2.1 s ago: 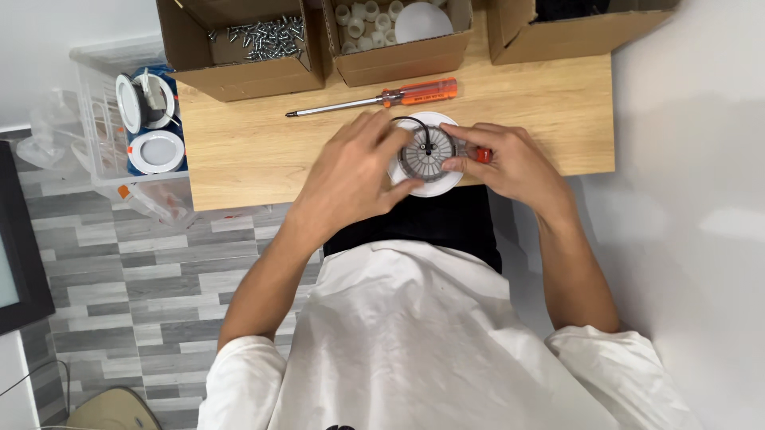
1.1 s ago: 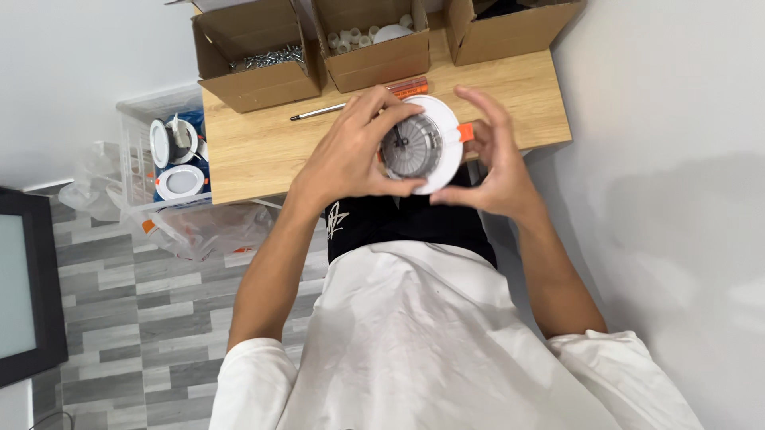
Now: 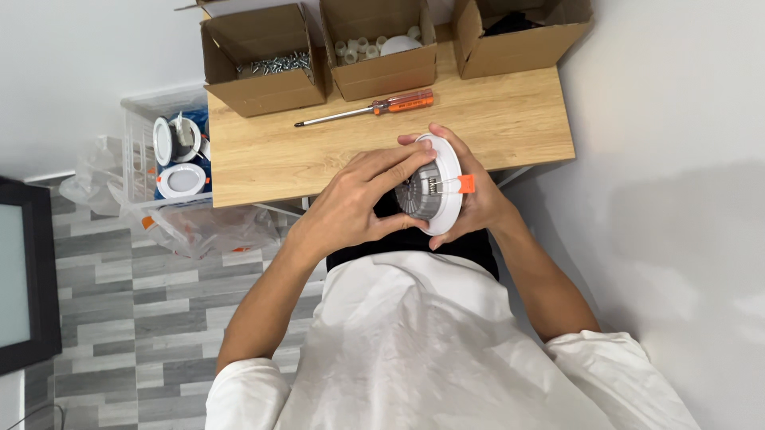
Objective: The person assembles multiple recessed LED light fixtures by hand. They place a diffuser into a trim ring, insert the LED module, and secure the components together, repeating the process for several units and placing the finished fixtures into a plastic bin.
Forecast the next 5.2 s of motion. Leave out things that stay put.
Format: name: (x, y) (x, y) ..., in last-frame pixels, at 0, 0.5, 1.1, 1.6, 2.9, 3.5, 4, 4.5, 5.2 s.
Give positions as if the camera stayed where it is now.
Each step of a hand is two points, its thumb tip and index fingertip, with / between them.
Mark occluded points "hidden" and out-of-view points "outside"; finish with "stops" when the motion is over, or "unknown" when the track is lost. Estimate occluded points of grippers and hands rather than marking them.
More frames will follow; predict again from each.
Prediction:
white LED downlight with orange clips: (432, 185) (424, 186) (417, 169) (417, 151) (422, 154) (424, 143) (405, 146) (335, 171) (119, 186)
left hand: (429, 232)/(435, 159) (421, 224)/(412, 147) (409, 178)/(402, 121) (415, 168)/(390, 107) (424, 165)/(405, 107) (421, 163)/(395, 121) (402, 176)/(386, 130) (290, 183)/(301, 166) (109, 200)/(114, 198)
right hand: (431, 257)/(433, 129) (434, 247)/(418, 129) (429, 209)/(400, 115) (429, 165)/(399, 98) (456, 130)/(411, 82) (444, 129)/(418, 76) (387, 131)/(401, 74) (427, 145)/(429, 109) (411, 158)/(415, 155)

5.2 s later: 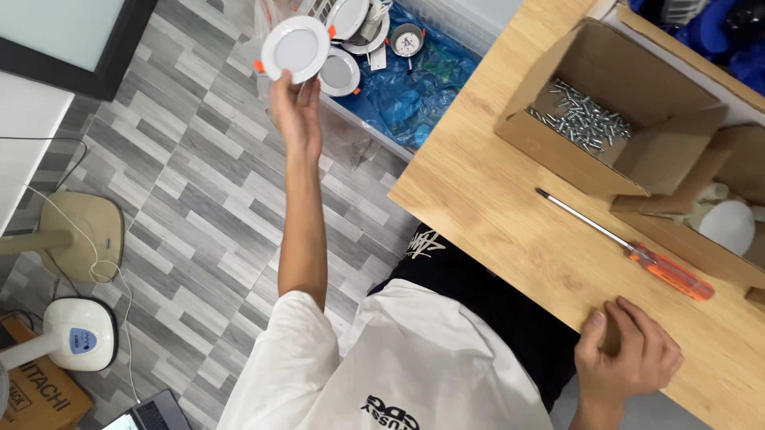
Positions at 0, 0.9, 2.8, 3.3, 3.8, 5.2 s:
white LED downlight with orange clips: (295, 50) (321, 55) (361, 73) stops
grey LED module with wire and orange clips: hidden hidden hidden (611, 250) (507, 196) (502, 190)
left hand: (288, 76)/(289, 71) (329, 54)/(323, 54) unknown
right hand: (611, 313)/(614, 311) (617, 320)/(616, 316) (624, 332)/(622, 332) (603, 325)/(609, 319) stops

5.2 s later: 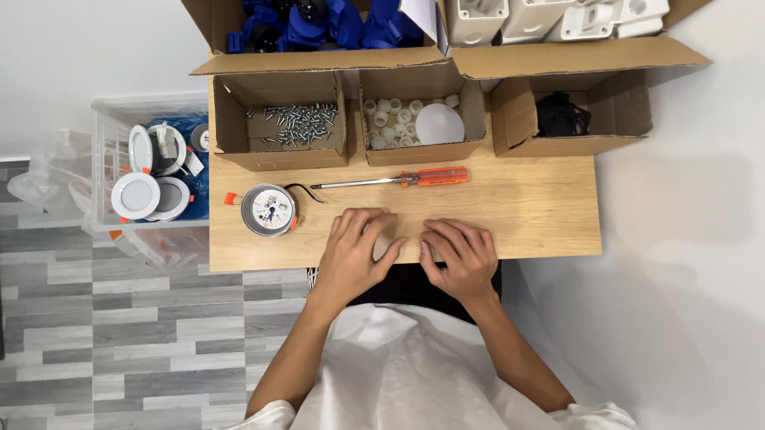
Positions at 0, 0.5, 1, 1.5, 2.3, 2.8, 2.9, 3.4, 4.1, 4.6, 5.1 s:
white plastic trim ring: hidden hidden hidden hidden (410, 238) (415, 242) (414, 242) (416, 240) (415, 233) (414, 225) (420, 219)
white round diffuser disc: (439, 125) (439, 125) (439, 125) (439, 125) (439, 125) (439, 125) (439, 125) (436, 125) (446, 145) (472, 212) (422, 240)
left hand: (403, 245)/(398, 229) (404, 245)/(396, 228) (404, 248)/(396, 231) (404, 246)/(395, 231) (423, 280)/(398, 221) (426, 286)/(405, 221) (426, 288)/(405, 221) (429, 286)/(409, 221) (432, 278)/(405, 216) (433, 273)/(404, 215) (432, 270)/(424, 241)
right hand: (426, 248)/(425, 242) (488, 175)/(500, 153) unknown

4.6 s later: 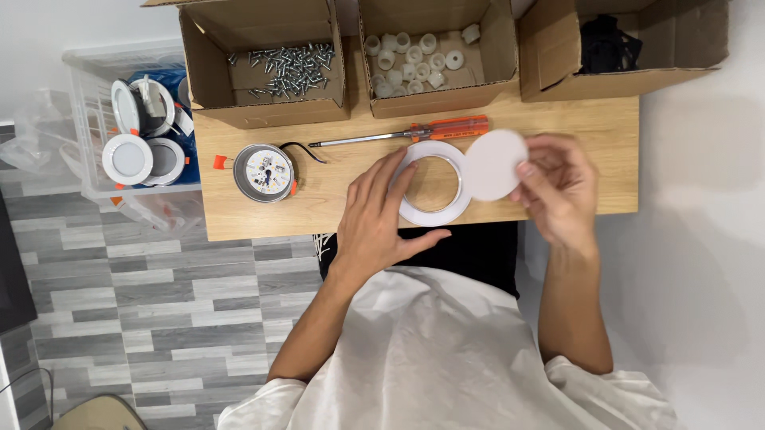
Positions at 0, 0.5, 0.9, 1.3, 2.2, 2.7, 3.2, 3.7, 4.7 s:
grey LED module with wire and orange clips: (263, 173) (263, 173) (263, 173) (263, 173) (263, 173) (263, 173) (263, 173) (261, 183) (460, 214)
white round diffuser disc: (495, 165) (439, 198) (438, 177) (437, 179) (439, 173) (439, 173) (431, 176) stops
left hand: (451, 235)/(417, 172) (450, 232)/(441, 201) (445, 213)/(429, 183) (447, 219)/(431, 183) (440, 207)/(441, 186) (443, 206)/(436, 191) (330, 197)/(314, 194) (296, 211)/(292, 215) (417, 233)/(425, 204)
right hand: (524, 171)/(534, 147) (473, 207)/(473, 182) (487, 188)/(491, 169) (485, 191)/(487, 175) (471, 197)/(468, 182) (457, 206)/(455, 193) (455, 204)/(458, 186) (458, 200)/(464, 188) (494, 239)/(514, 204)

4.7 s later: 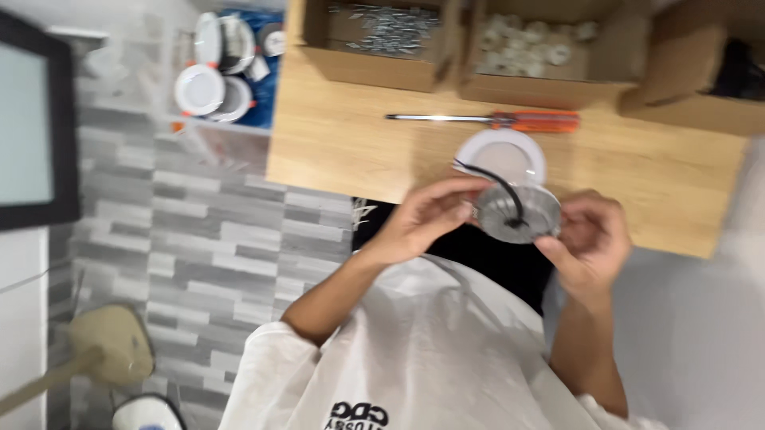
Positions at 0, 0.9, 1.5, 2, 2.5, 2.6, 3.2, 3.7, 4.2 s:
grey LED module with wire and orange clips: (518, 213) (502, 170) (499, 170) (500, 171) (499, 172) (498, 173) (507, 175) (518, 201) (529, 222)
white plastic trim ring: (501, 165) (501, 165) (501, 165) (501, 165) (501, 165) (501, 165) (512, 177) (543, 205) (556, 229)
left hand: (470, 220)/(486, 194) (482, 175)/(489, 151) (477, 175)/(484, 153) (478, 174)/(486, 154) (474, 179)/(476, 162) (470, 187)/(464, 173) (483, 207)/(523, 157) (510, 248)/(549, 179) (522, 274)/(555, 200)
right hand: (545, 246)/(574, 216) (526, 184)/(535, 156) (523, 183)/(529, 157) (521, 184)/(526, 159) (518, 186)/(524, 161) (519, 186)/(525, 162) (518, 186)/(551, 164) (517, 271)/(589, 164) (504, 298)/(573, 174)

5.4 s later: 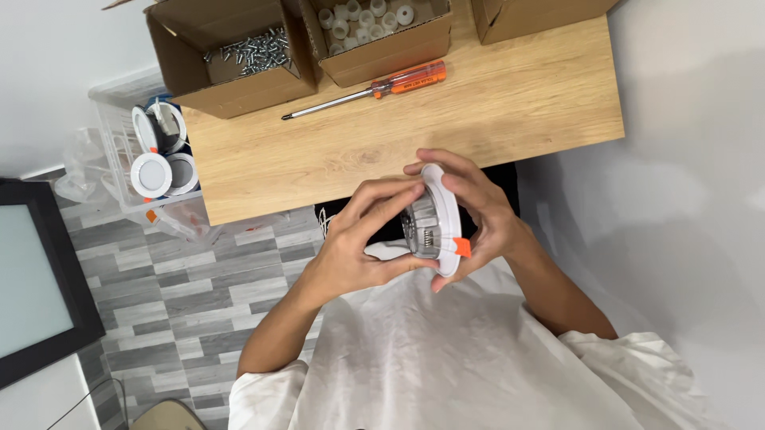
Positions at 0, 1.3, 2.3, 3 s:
grey LED module with wire and orange clips: (422, 225) (405, 214) (376, 194) hidden
white plastic trim ring: (443, 220) (425, 217) (393, 192) (407, 159)
left hand: (438, 268)/(420, 193) (405, 234)/(408, 186) (389, 225)/(370, 176) (364, 174)/(378, 154)
right hand: (433, 296)/(444, 182) (428, 262)/(429, 165) (386, 251)/(398, 143) (471, 191)/(478, 94)

